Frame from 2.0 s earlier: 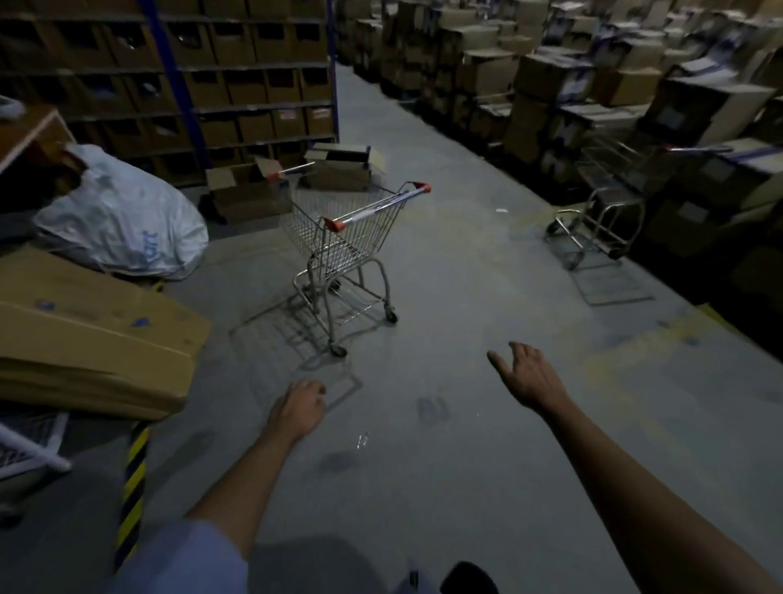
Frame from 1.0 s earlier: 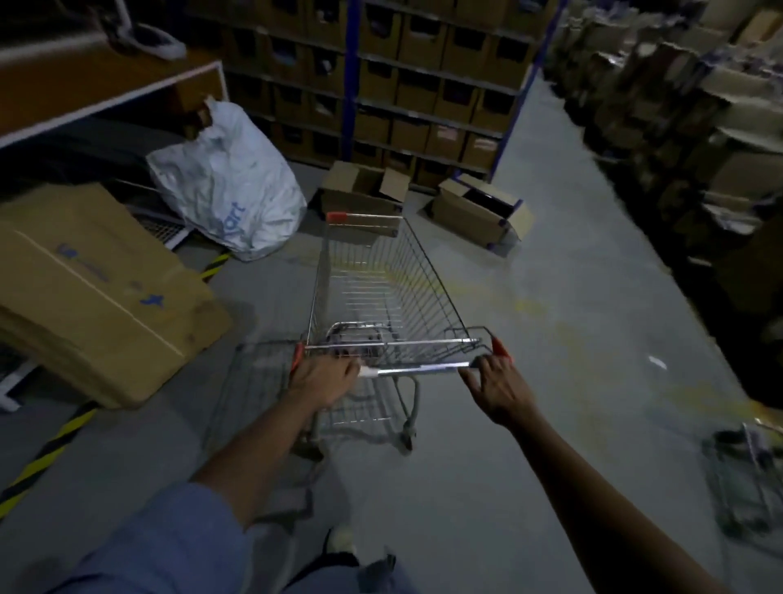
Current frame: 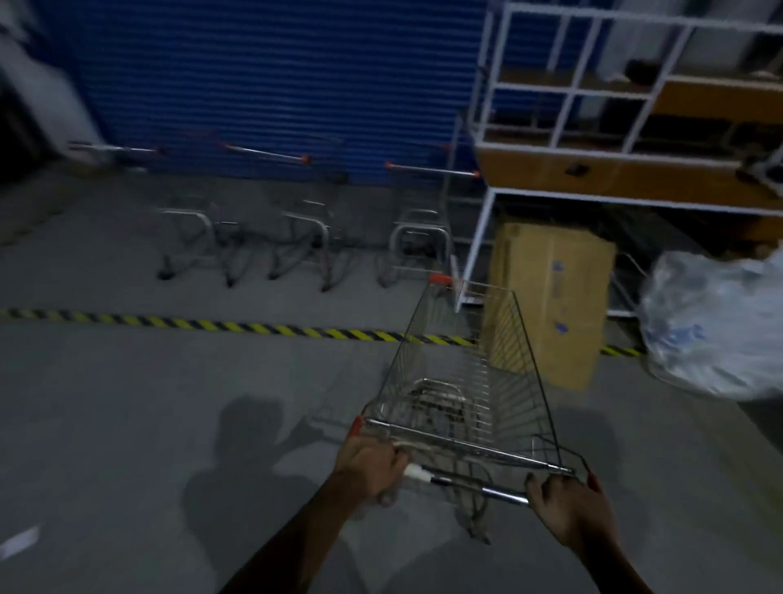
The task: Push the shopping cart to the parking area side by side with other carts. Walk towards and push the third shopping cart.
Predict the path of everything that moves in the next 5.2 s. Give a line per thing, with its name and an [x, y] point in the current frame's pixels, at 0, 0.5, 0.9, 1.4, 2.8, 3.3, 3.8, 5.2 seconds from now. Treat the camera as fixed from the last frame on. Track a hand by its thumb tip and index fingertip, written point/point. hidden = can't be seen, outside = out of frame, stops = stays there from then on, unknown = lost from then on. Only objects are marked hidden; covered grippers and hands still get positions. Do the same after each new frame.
wire shopping cart with red corners: [465, 380] [219, 335] [47, 309] outside outside outside hidden hidden
left hand: [398, 459]/[386, 466] [140, 424]/[123, 424] outside outside unknown
right hand: [566, 519]/[551, 481] [283, 384]/[287, 378] [119, 328]/[135, 334] outside unknown

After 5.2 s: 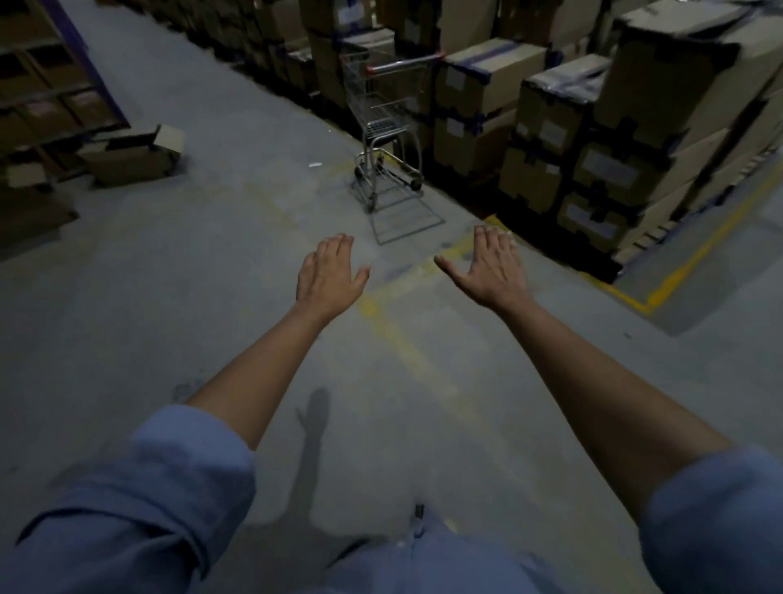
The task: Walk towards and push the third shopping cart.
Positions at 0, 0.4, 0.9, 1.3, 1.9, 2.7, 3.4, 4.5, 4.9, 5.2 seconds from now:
wire shopping cart with red corners: [385, 108] [385, 108] [385, 108] [385, 108] [376, 101] [344, 112] [258, 183] outside outside hidden
left hand: [365, 264]/[346, 238] [381, 155]/[366, 142] [418, 82]/[409, 76] [414, 60]/[402, 59] [393, 50]/[386, 70] [383, 71]/[387, 82] [331, 136]/[336, 154] [72, 425]/[99, 453] outside outside
right hand: [440, 256]/[483, 230] [433, 139]/[460, 121] [445, 65]/[466, 59] [435, 35]/[447, 34] [418, 38]/[425, 51] [401, 55]/[415, 60] [328, 117]/[328, 122] [18, 383]/[35, 380] outside outside

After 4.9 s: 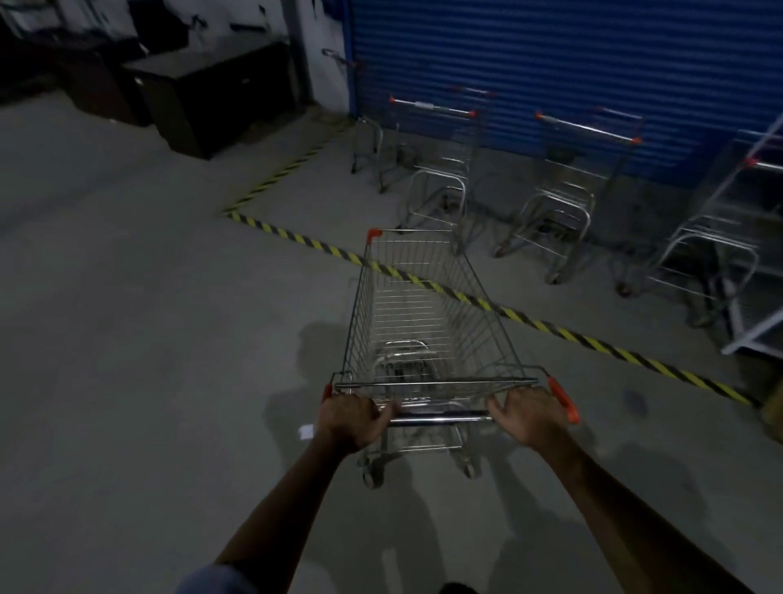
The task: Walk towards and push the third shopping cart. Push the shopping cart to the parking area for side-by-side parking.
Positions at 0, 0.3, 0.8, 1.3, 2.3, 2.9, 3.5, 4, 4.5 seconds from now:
wire shopping cart with red corners: [422, 321] [361, 233] [298, 146] [273, 99] [266, 54] [256, 45] [280, 58] hidden hidden
left hand: [399, 405]/[361, 423] [343, 281]/[316, 306] [276, 195]/[276, 198] [250, 136]/[249, 147] [241, 88]/[243, 83] [249, 74]/[250, 77] [334, 90]/[340, 92] [423, 130]/[431, 131] [558, 152]/[565, 152]
right hand: [495, 402]/[497, 404] [409, 274]/[431, 293] [337, 169]/[351, 179] [293, 124]/[313, 133] [267, 75]/[284, 88] [279, 75]/[288, 77] [349, 77]/[370, 88] [436, 110]/[458, 124] [570, 135]/[597, 154]

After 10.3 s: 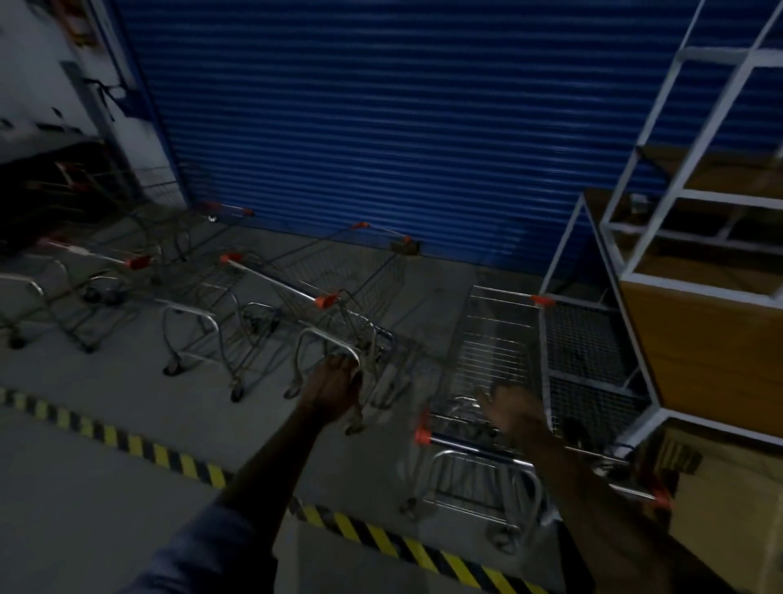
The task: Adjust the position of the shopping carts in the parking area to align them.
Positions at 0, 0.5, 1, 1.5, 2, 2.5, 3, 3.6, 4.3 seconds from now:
wire shopping cart with red corners: [336, 298] [336, 298] [333, 283] [349, 289] [373, 320] [370, 336] [351, 345] [355, 349] [358, 345]
left hand: [362, 376]/[355, 376] [206, 339]/[205, 338] [219, 293]/[216, 295] [258, 281]/[258, 282] [276, 322]/[277, 329] [275, 362]/[266, 370] [250, 383]/[252, 374] [242, 387]/[254, 380] [248, 386]/[261, 375]
right hand: [478, 388]/[498, 403] [297, 324]/[330, 342] [280, 274]/[302, 289] [318, 291]/[333, 302] [335, 344]/[359, 362] [347, 379]/[370, 399] [338, 392]/[363, 414] [330, 395]/[360, 425] [326, 385]/[358, 423]

